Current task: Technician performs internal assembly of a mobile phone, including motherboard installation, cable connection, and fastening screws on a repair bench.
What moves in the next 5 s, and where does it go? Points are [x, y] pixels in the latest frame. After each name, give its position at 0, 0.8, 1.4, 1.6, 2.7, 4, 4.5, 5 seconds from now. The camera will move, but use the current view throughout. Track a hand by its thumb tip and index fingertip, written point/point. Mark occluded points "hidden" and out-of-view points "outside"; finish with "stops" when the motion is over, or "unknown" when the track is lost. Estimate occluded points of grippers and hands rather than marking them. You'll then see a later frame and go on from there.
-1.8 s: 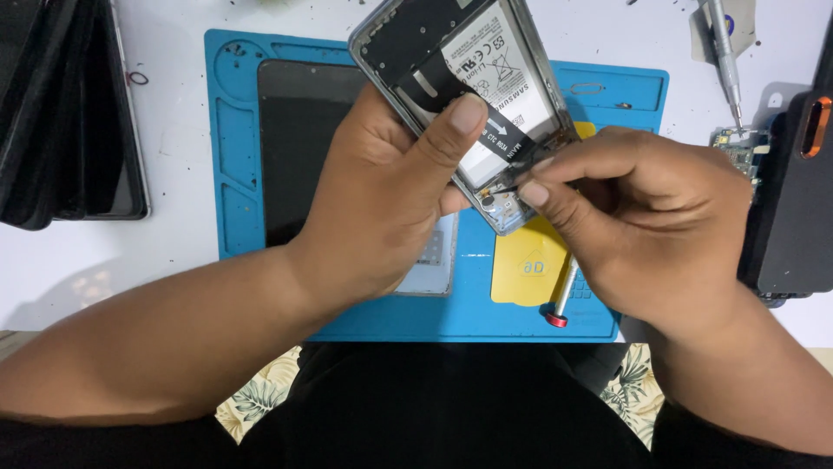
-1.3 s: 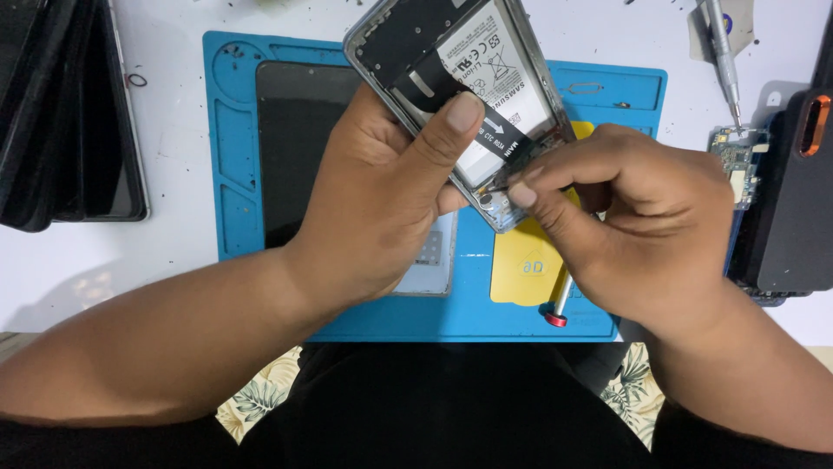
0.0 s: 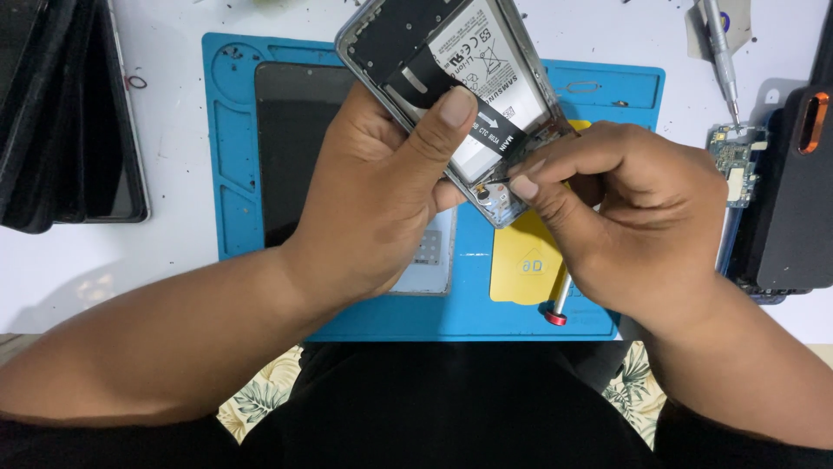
opened phone frame with battery: [458, 89] [456, 88] [478, 94] [473, 94] [461, 89] [450, 95] [453, 92] [438, 73]
small round vibration motor: [482, 193] [481, 192] [483, 190] [480, 189] [474, 187] [468, 187] [492, 248] [516, 312]
left hand: [461, 113]/[478, 64] [461, 108]/[484, 66] [487, 146]/[504, 71] [485, 138]/[510, 69] [468, 124]/[492, 55] [451, 106]/[462, 80] [455, 105]/[469, 55] [422, 76]/[425, 36]
right hand: [515, 181]/[535, 177] [519, 184]/[521, 188] [523, 199]/[526, 188] [536, 190]/[521, 197] [518, 179]/[520, 185] [493, 177]/[506, 179] [475, 194]/[482, 197] [531, 147]/[556, 147]

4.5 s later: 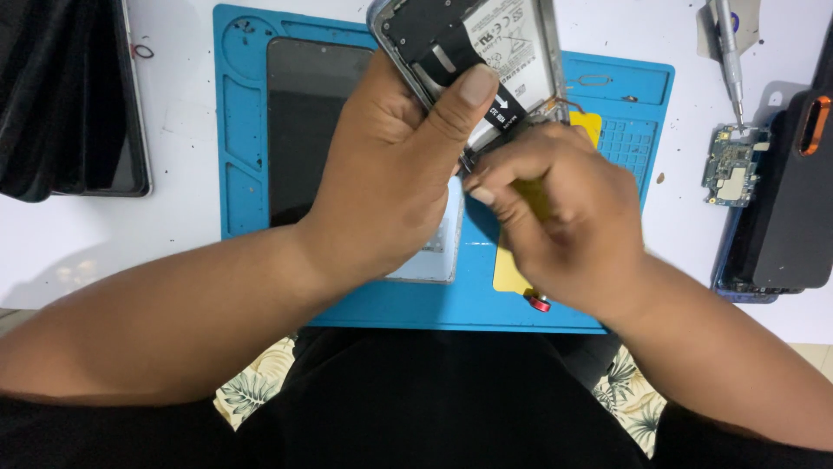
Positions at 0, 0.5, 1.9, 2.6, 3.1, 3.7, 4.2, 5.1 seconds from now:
opened phone frame with battery: [479, 68] [464, 47] [434, 41] [423, 23] [422, 19] [449, 51] [444, 46] [438, 40]
red-capped screwdriver: [539, 300] [539, 300] [539, 300] [539, 300] [541, 288] [542, 277] [553, 216] [642, 75]
small round vibration motor: [505, 233] [527, 297] hidden hidden [445, 232] stops
left hand: [482, 79]/[495, 32] [452, 47]/[450, 11] outside outside outside [425, 29]/[434, 14] [414, 21]/[417, 10] [406, 14]/[412, 5]
right hand: [490, 177]/[496, 181] [548, 132]/[575, 132] [489, 278]/[503, 280] [453, 223]/[457, 231] [490, 234]/[465, 240] [575, 258]/[556, 275] [566, 217]/[545, 222] [652, 75]/[664, 74]

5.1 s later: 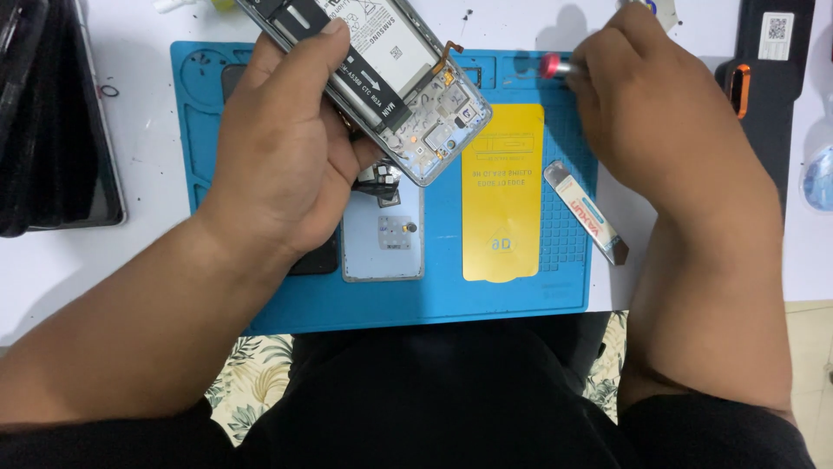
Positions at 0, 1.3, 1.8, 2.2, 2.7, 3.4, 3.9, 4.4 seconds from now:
opened phone frame with battery: [368, 55] [363, 55] [372, 64] [473, 184] [516, 205] [494, 209] stops
red-capped screwdriver: [568, 66] [525, 157] [510, 179] [583, 67] [564, 86] [540, 123] [584, 91] [586, 109]
yellow screen protector card: [502, 193] [502, 193] [515, 216] [559, 221] stops
left hand: [333, 34]/[342, 27] [332, 39]/[342, 27] [341, 43]/[356, 32] [473, 176]/[492, 159] [461, 176]/[456, 160] [440, 256]/[456, 216] [452, 262]/[469, 207] [450, 259]/[470, 205]
right hand: [579, 66]/[590, 64] [503, 179]/[519, 120] [521, 199]/[485, 185] [544, 89]/[529, 46] [531, 107]/[528, 124] [514, 136]/[528, 139] [564, 97]/[565, 130] [537, 116]/[571, 34]

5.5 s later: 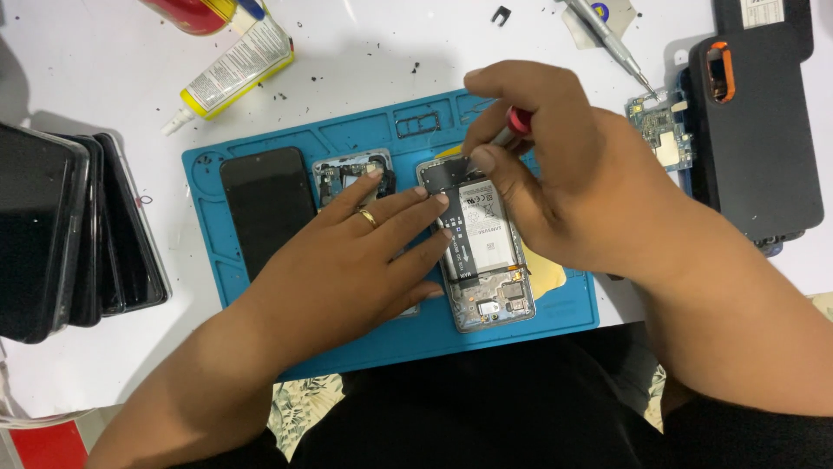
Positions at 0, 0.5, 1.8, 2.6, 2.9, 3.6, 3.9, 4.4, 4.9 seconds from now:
red-capped screwdriver: [505, 135] [508, 131] hidden hidden hidden hidden hidden hidden [479, 165]
right hand: [489, 157]/[484, 82] [493, 148]/[485, 82] [508, 182]/[430, 170] [509, 167]/[433, 171] [470, 193]/[431, 151] [501, 186]/[439, 135] [506, 169]/[436, 174] [524, 166]/[438, 157] [512, 173]/[446, 133]

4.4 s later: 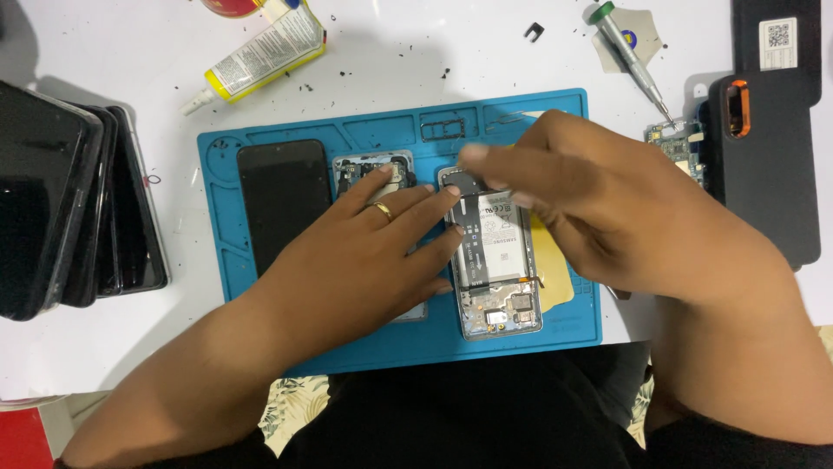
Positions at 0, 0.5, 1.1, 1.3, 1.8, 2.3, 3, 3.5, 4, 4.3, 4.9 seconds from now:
red-capped screwdriver: hidden [513, 176] [540, 149] [549, 140] [483, 189] [469, 197] [467, 181] [483, 175] [585, 148] [539, 152] [541, 169]
left hand: [438, 286]/[452, 236] [439, 284]/[453, 235] [436, 288]/[454, 237] [436, 287]/[453, 236] [376, 183]/[376, 165] [400, 199]/[395, 186] [433, 276]/[450, 224] stops
right hand: [553, 181]/[478, 165] [541, 187]/[489, 141] [553, 174]/[499, 131] [552, 162]/[540, 64] [501, 198]/[455, 145] [495, 203]/[454, 152] [484, 212]/[461, 156] [504, 201]/[483, 132] [553, 163]/[542, 133] [519, 174]/[538, 88] [497, 209]/[499, 181]

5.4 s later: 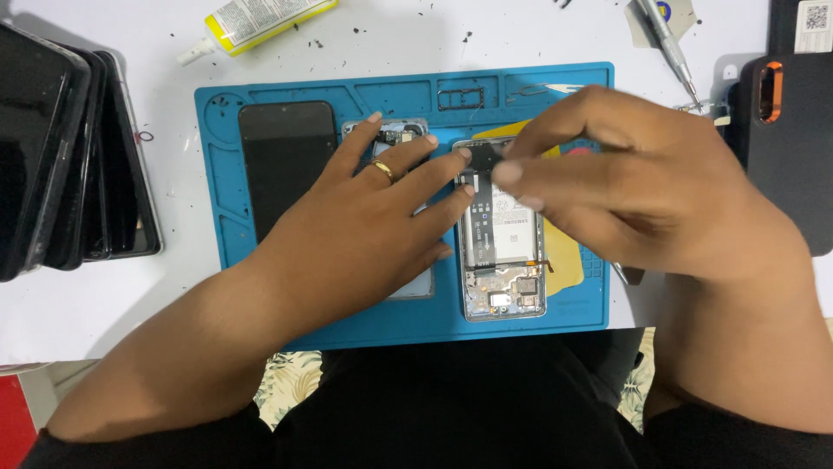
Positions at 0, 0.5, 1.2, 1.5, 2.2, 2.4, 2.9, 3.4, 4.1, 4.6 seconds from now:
red-capped screwdriver: [577, 154] [546, 150] [514, 145] [505, 166] [470, 184] [418, 221] [722, 100] [636, 81] [590, 113] [584, 134]
left hand: [442, 252]/[467, 195] [442, 252]/[467, 195] [441, 246]/[459, 197] [440, 240]/[456, 188] [379, 140]/[369, 151] [372, 134]/[359, 151] [431, 188]/[428, 166] [444, 247]/[470, 195] stops
right hand: [553, 170]/[511, 174] [543, 175]/[512, 174] [522, 170]/[490, 100] [521, 168]/[469, 132] [492, 199]/[458, 170] [441, 213]/[399, 198] [750, 39]/[679, 44] [578, 100]/[663, 11] [553, 131]/[584, 63] [570, 136]/[556, 120]

